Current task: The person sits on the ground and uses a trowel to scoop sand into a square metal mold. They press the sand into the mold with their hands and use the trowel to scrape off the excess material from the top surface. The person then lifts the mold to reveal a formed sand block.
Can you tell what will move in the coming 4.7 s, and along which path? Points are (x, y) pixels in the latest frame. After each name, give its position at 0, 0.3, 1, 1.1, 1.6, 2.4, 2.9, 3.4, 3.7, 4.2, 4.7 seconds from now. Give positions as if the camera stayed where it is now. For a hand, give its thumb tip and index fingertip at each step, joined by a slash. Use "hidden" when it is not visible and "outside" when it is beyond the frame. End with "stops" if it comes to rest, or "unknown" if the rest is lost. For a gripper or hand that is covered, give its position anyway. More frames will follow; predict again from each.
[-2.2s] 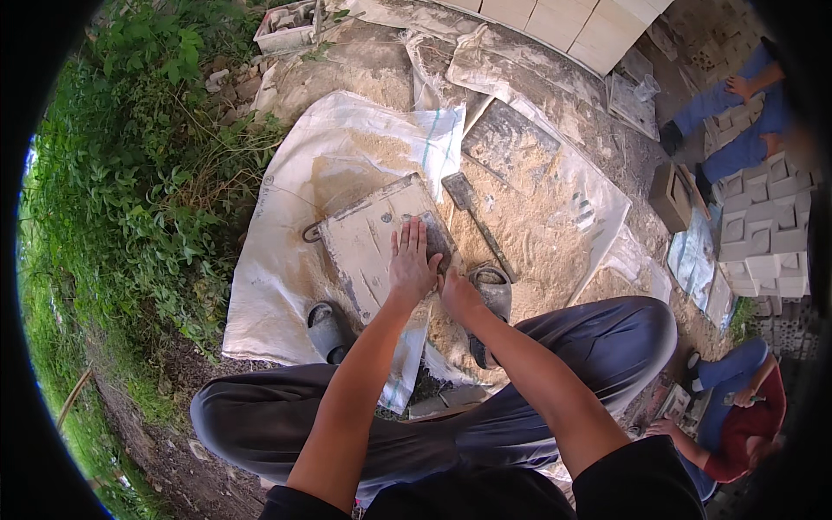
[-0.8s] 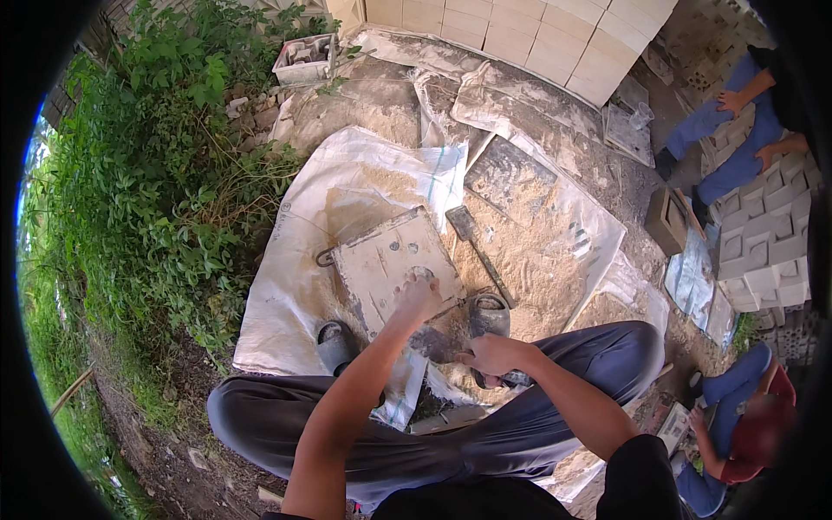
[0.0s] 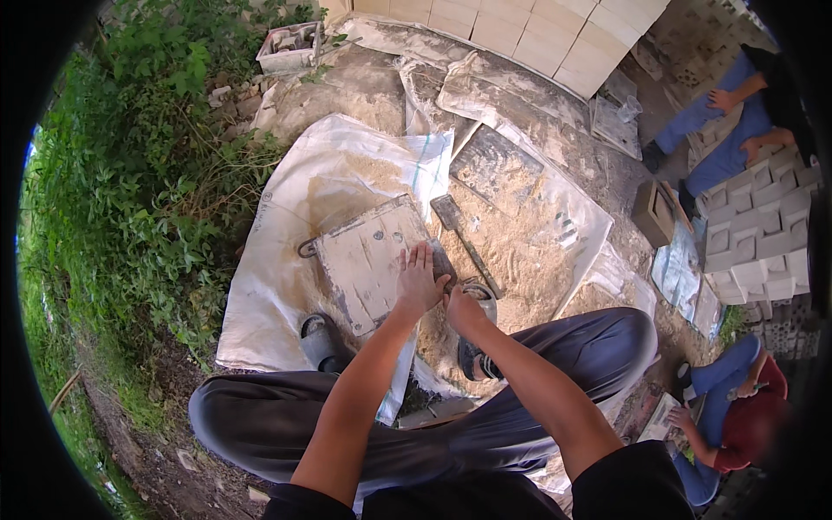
metal trowel: (443, 269) (451, 293) (396, 235) (395, 235) (419, 281) (386, 252) (389, 260) (410, 300) (423, 326) (362, 249) (384, 293)
left hand: (447, 275)/(426, 246) (457, 301)/(435, 271) (402, 240)/(376, 211) (404, 243)/(377, 215) (425, 285)/(399, 252) (396, 262)/(368, 230) (398, 273)/(371, 242) (419, 310)/(390, 279) (430, 333)/(402, 300) (374, 260)/(344, 226) unknown
right hand: (443, 295)/(456, 296) (452, 322)/(465, 321) (395, 256)/(409, 256) (397, 262)/(411, 262) (419, 309)/(434, 305) (389, 283)/(404, 286) (390, 292)/(405, 291) (414, 330)/(427, 325) (423, 352)/(440, 343) (363, 273)/(378, 275) (387, 321)/(402, 319)

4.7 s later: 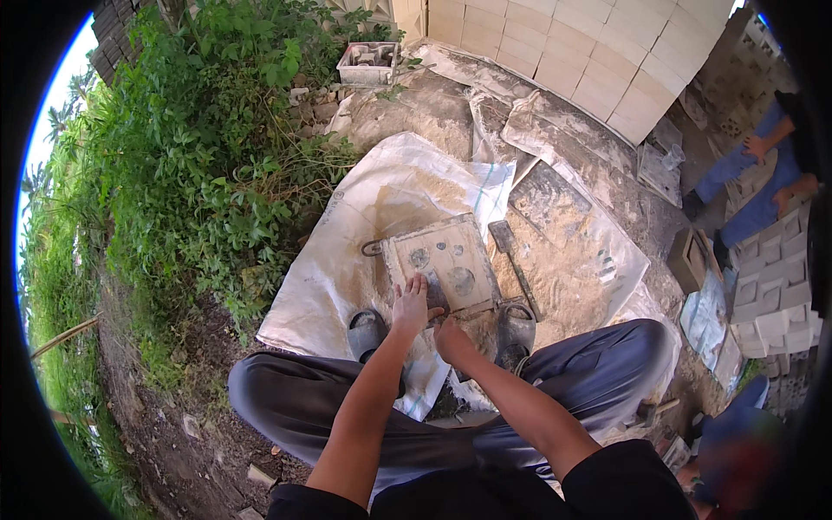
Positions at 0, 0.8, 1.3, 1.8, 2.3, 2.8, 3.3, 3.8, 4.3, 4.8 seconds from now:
metal trowel: (437, 299) (425, 270) (418, 286) (438, 323) (446, 277) (439, 279) (459, 325) (471, 251) (479, 280) (491, 325)
right hand: (435, 325)/(449, 326) (423, 298)/(435, 300) (416, 308)/(425, 313) (440, 350)/(450, 350) (439, 305)/(451, 308) (438, 305)/(450, 308) (462, 352)/(470, 352) (468, 277)/(478, 280) (478, 307)/(489, 308) (490, 350)/(500, 352)

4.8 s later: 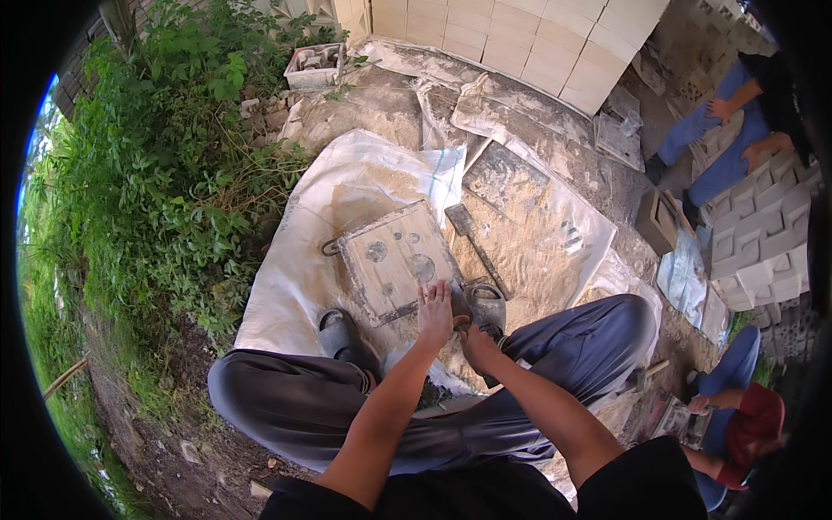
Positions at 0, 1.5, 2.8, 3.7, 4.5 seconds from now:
metal trowel: (460, 308) (479, 235) (526, 235) (516, 266) (488, 281)
long-handled flat metal tamper: (474, 244) (474, 244) (476, 247) (503, 194) (504, 185)
left hand: (469, 318)/(447, 282) (424, 246)/(415, 226) (478, 260)/(484, 260) (457, 231)/(458, 217) (458, 221)/(467, 211)
right hand: (462, 334)/(473, 335) (474, 263)/(478, 270) (536, 265)/(542, 256) (529, 290)/(532, 282) (502, 292)/(495, 287)

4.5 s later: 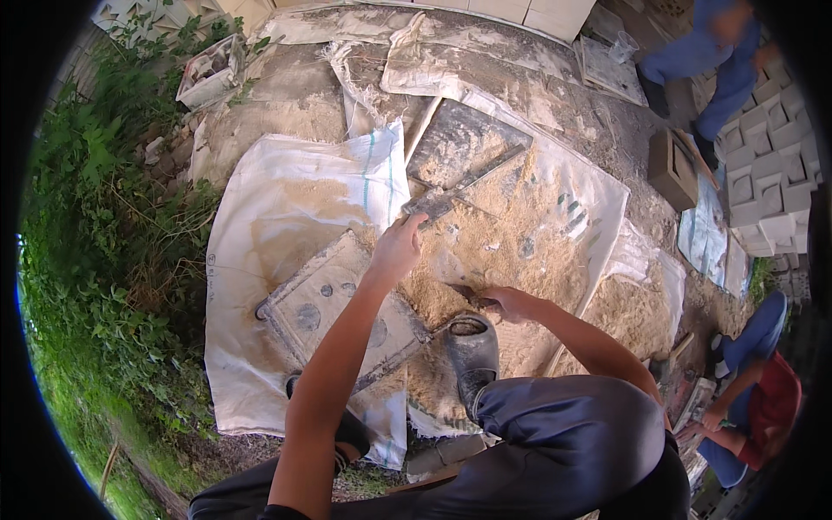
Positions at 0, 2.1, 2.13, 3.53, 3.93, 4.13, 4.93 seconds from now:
metal trowel: (468, 295) (313, 194) (317, 194) (370, 295) (368, 277) (372, 285) (413, 341)
left hand: (409, 237)/(419, 219) (303, 295)/(278, 282) (304, 293)/(279, 280) (358, 311)/(336, 284) (372, 290)/(348, 261) (376, 296)/(351, 265) (417, 353)/(389, 322)
right hand: (488, 309)/(480, 299) (363, 270)/(383, 244) (366, 269)/(385, 246) (385, 327)/(403, 317) (382, 323)/(402, 313) (385, 327)/(403, 321) (421, 381)/(441, 363)

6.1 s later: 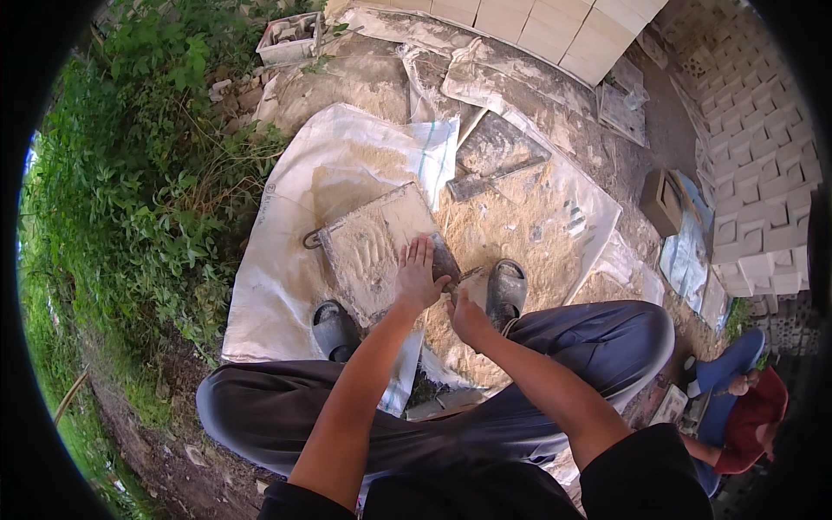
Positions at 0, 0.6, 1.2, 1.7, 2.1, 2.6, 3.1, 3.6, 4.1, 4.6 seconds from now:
metal trowel: (445, 266) (452, 294) (391, 230) (411, 270) (422, 292) (405, 263) (376, 247) (396, 290) (415, 325) (354, 244)
left hand: (448, 275)/(427, 238) (456, 298)/(432, 265) (402, 240)/(376, 211) (422, 283)/(394, 252) (432, 301)/(403, 269) (418, 274)/(385, 240) (389, 257)/(359, 225) (410, 302)/(378, 270) (424, 328)/(393, 294) (367, 260)/(337, 228)
right hand: (447, 303)/(463, 294) (450, 331)/(466, 325) (394, 269)/(410, 265) (415, 312)/(432, 304) (426, 331)/(442, 326) (404, 309)/(422, 305) (376, 286)/(394, 282) (401, 333)/(416, 327) (415, 361)/(432, 356) (357, 285)/(374, 280)

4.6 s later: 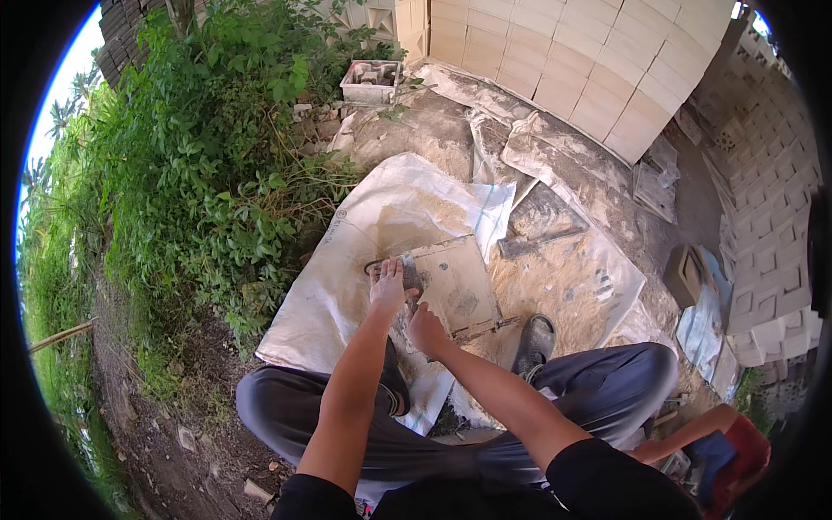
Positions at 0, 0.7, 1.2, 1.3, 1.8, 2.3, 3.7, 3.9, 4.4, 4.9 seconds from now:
metal trowel: (411, 279) (428, 336) (461, 323) (484, 292) (525, 264) (501, 261) (433, 244) (418, 259) (412, 268) (422, 296)
left hand: (419, 296)/(397, 263) (435, 349)/(411, 315) (413, 309)/(391, 293) (423, 305)/(400, 286) (510, 289)/(499, 265) (403, 290)/(387, 271) (379, 286)/(382, 285) (383, 264)/(378, 263) (387, 285)/(376, 285) (397, 312)/(386, 315)
right hand: (408, 315)/(423, 314) (430, 373)/(443, 370) (469, 356)/(483, 356) (484, 328)/(495, 330) (523, 287)/(521, 304) (500, 291)/(508, 296) (453, 268)/(457, 259) (440, 265)/(441, 257) (440, 267)/(432, 261) (450, 293)/(442, 285)

